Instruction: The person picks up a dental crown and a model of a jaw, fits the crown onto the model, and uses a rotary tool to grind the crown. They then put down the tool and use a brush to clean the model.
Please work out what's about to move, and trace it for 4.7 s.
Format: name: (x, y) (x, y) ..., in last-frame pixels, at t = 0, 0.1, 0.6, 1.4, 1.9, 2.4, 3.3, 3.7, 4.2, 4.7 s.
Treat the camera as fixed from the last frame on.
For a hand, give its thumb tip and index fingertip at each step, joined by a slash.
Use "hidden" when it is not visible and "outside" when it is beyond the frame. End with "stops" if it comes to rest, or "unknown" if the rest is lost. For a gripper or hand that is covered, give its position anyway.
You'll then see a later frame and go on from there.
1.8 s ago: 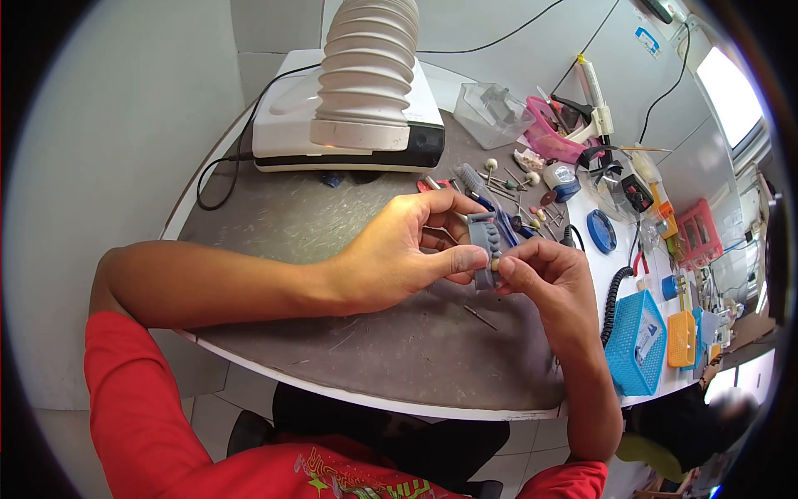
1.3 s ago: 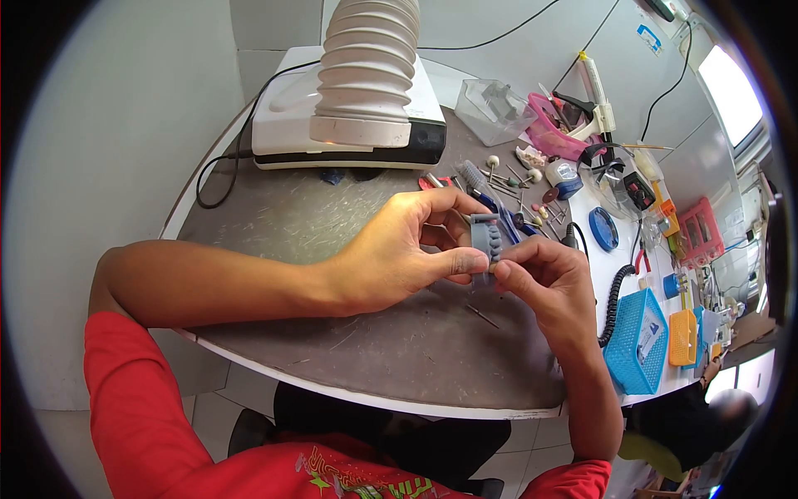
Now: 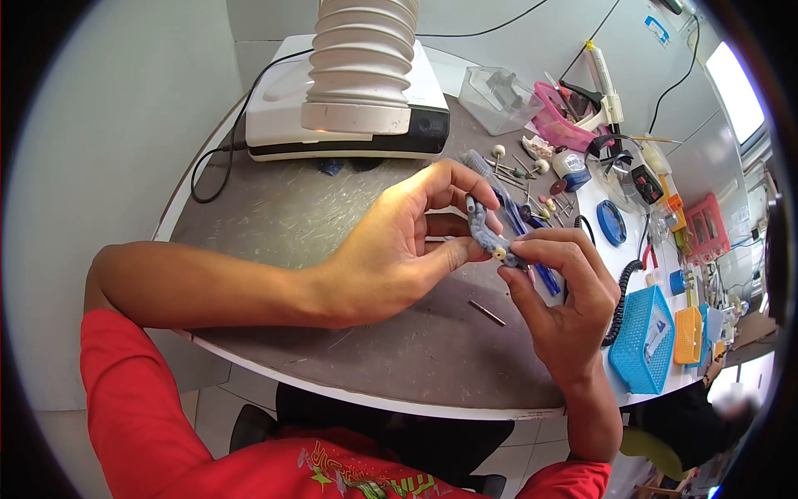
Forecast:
grey-blue dental jaw model: (486, 235) (485, 234) (469, 265) (432, 262) (442, 270) (441, 273) (443, 286) stops
small ivory dental crown: (499, 253) (499, 252) (473, 276) (436, 254) (440, 257) (434, 260) (444, 273) stops
thin metal bur: (486, 312) (486, 312) (486, 312) (486, 312) (486, 312) (486, 312) (477, 277) (465, 280) (463, 279) (457, 281)
left hand: (474, 249)/(492, 203) (476, 248)/(492, 203) (455, 270)/(470, 229) (433, 270)/(443, 236) (433, 277)/(435, 255) (416, 269)/(423, 247) (425, 283)/(436, 262) stops
right hand: (506, 269)/(520, 246) (506, 269)/(521, 247) (488, 280)/(488, 258) (561, 304)/(603, 321) (533, 289)/(573, 286) (458, 312)/(485, 288) (497, 278)/(488, 249) (481, 281)/(483, 261) (482, 281)/(484, 261) (465, 285)/(477, 266)

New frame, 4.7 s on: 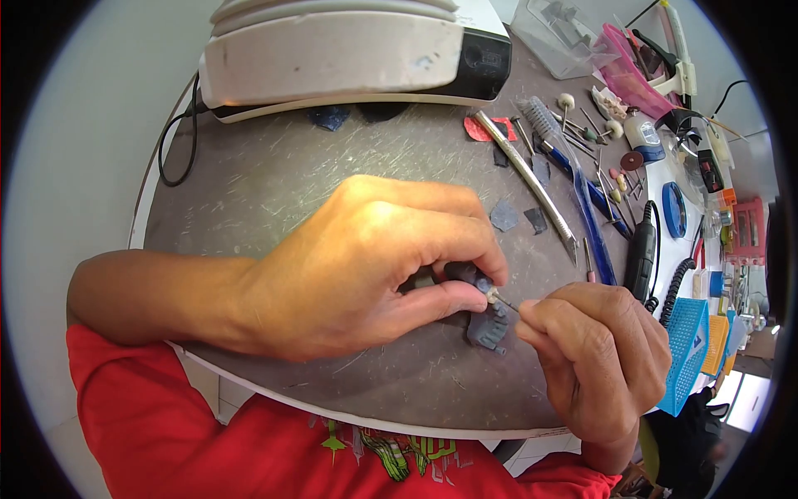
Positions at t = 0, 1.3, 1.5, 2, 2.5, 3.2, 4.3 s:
grey-blue dental jaw model: (490, 314) (486, 313) (487, 312) (480, 298) (475, 310) (473, 329) (472, 319)
small ivory dental crown: (491, 294) (484, 291) (483, 289) (472, 280) (466, 293) (464, 311) (464, 297)
thin metal bur: (509, 304) (526, 279) (525, 280) (545, 254) (563, 228) stops
left hand: (460, 305)/(483, 275) (453, 294)/(473, 274) (450, 295)/(474, 274) (437, 288)/(464, 270) (438, 302)/(470, 280) (443, 320)/(469, 296) (440, 302)/(473, 280)
right hand: (520, 319)/(543, 304) (553, 289)/(561, 279) (554, 289)/(562, 279) (597, 286)/(602, 277) (667, 225)/(665, 194) (643, 238)/(655, 232) (620, 196)/(626, 193)

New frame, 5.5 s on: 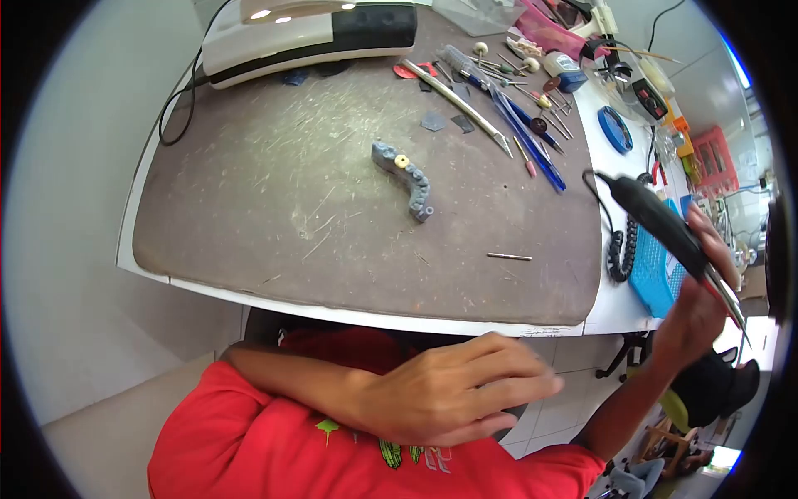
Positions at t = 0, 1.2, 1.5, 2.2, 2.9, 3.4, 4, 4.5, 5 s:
black rotary handpiece: (671, 237) (536, 354) (542, 345) (538, 355) (531, 351) (531, 351) (533, 351) (533, 349) (534, 342)
thin metal bur: (509, 257) (509, 257) (509, 257) (509, 257) (544, 212) (544, 229) (540, 248) (539, 252) (545, 265)
fine-tipped metal bur: (748, 341) (517, 281) (528, 264) (559, 216) (515, 155) stops
left hand: (511, 418)/(553, 379) (525, 407)/(553, 362) (528, 397)/(559, 344) (529, 403)/(547, 347) (528, 399)/(545, 347) (528, 398)/(544, 349) (530, 398)/(545, 349) (529, 397)/(546, 349) (529, 400)/(545, 359)
right hand: (689, 279)/(703, 228) (667, 289)/(673, 294) (694, 275)/(703, 271) (553, 189)/(557, 199) (546, 237)/(547, 221) (546, 240)/(544, 209) (540, 247)/(540, 233) (541, 250)/(537, 237) (515, 365)/(566, 347)

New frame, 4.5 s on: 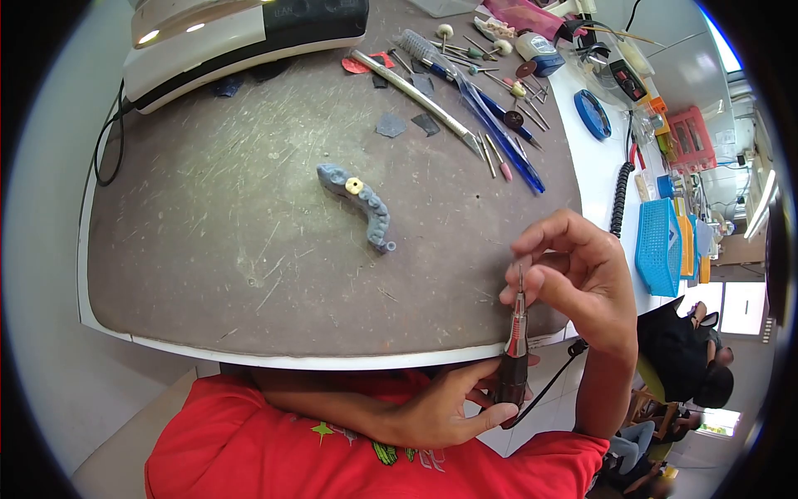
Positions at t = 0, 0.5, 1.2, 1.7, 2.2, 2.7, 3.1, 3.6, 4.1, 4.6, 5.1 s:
grey-blue dental jaw model: (367, 201) (367, 201) (367, 201) (367, 201) (367, 201) (367, 201) (373, 183) (372, 183) (368, 180) (359, 176) (346, 170)
small ivory dental crown: (354, 186) (354, 186) (354, 186) (354, 186) (354, 186) (354, 186) (357, 160) (362, 170) (358, 168) (358, 133) hidden
black rotary handpiece: (514, 364) (516, 361) (522, 367) (518, 384) (490, 462) (599, 431) (520, 188) (460, 184) (457, 195) (457, 200) (521, 83)
thin metal bur: (520, 277) (524, 275) (534, 279) (509, 347) hidden hidden hidden (389, 79) (389, 84) (390, 80) hidden
left hand: (513, 410)/(527, 357) (513, 413)/(527, 368) (514, 415)/(534, 386) (514, 416)/(541, 380) (482, 460)/(514, 444) (341, 265)/(380, 170) (329, 172)/(340, 142) (322, 194)/(336, 163) (323, 184)/(333, 160) (328, 157)/(338, 141) (308, 79)/(317, 68)
right hand: (522, 275)/(516, 257) (496, 388)/(548, 362) (517, 373)/(531, 366) outside/(475, 486) (503, 488)/(439, 488) (540, 467)/(511, 437) (385, 178)/(417, 115) (367, 234)/(397, 147) (364, 234)/(396, 169) (364, 233)/(393, 161) (419, 60)/(432, 7)

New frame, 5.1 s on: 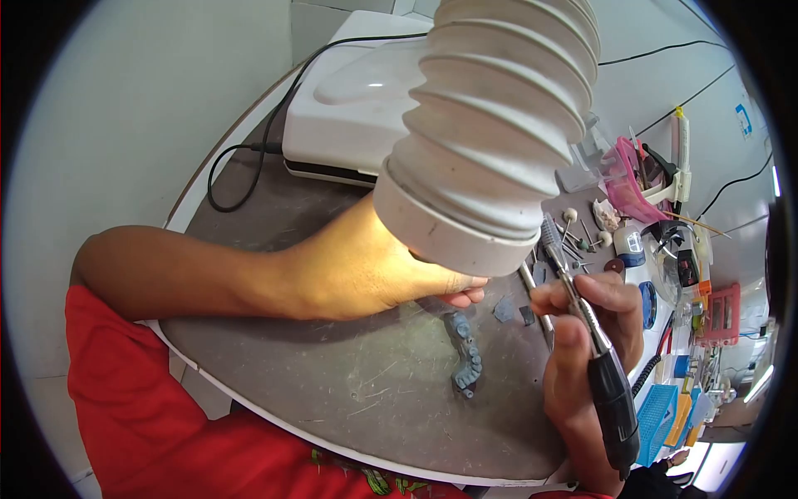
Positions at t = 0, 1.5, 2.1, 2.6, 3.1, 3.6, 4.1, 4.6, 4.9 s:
black rotary handpiece: (607, 380) (570, 383) (566, 380) (569, 383) (574, 384) (581, 380) (575, 379) (568, 379) (563, 377)
left hand: (485, 286)/(487, 262) (438, 286)/(462, 239) (437, 287)/(466, 246) (433, 322)/(475, 282) (458, 305)/(498, 248) (474, 262)/(472, 256) (436, 289)/(463, 238) (433, 289)/(459, 241) (428, 299)/(460, 248)
right hand: (568, 339)/(591, 264) (495, 326)/(517, 301) (498, 322)/(511, 300) (500, 326)/(519, 305) (506, 328)/(526, 306) (511, 324)/(532, 304) (506, 325)/(528, 303) (497, 323)/(516, 301) (497, 323)/(511, 298)

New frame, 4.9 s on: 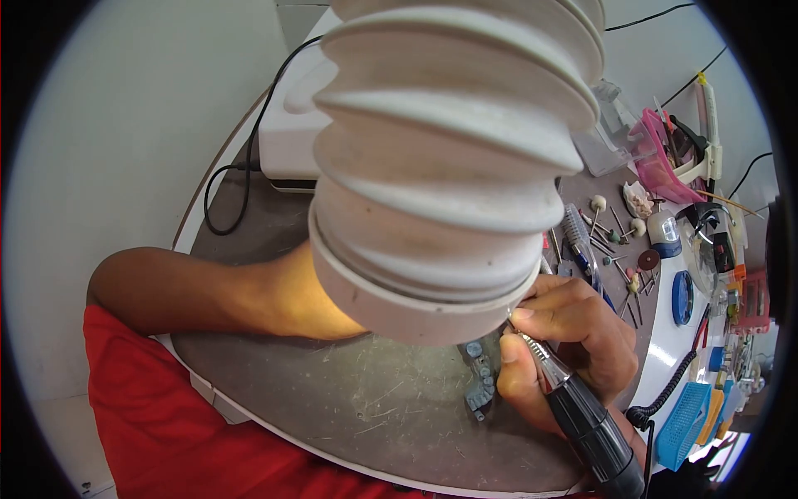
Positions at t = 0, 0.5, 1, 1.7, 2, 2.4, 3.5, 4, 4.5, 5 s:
left hand: (434, 316)/(467, 258) (448, 285)/(442, 279) (437, 307)/(453, 273) (429, 314)/(459, 258) (455, 295)/(456, 273) (426, 323)/(459, 257) (431, 316)/(463, 254) (430, 319)/(462, 259) (433, 313)/(464, 258) (430, 307)/(460, 254)
right hand: (509, 345)/(524, 320) (507, 344)/(527, 321) (509, 347)/(527, 324) (516, 356)/(541, 328) (511, 351)/(531, 323) (512, 349)/(532, 323) (510, 347)/(531, 323) (510, 345)/(527, 322) (511, 347)/(529, 324) (516, 351)/(537, 327)

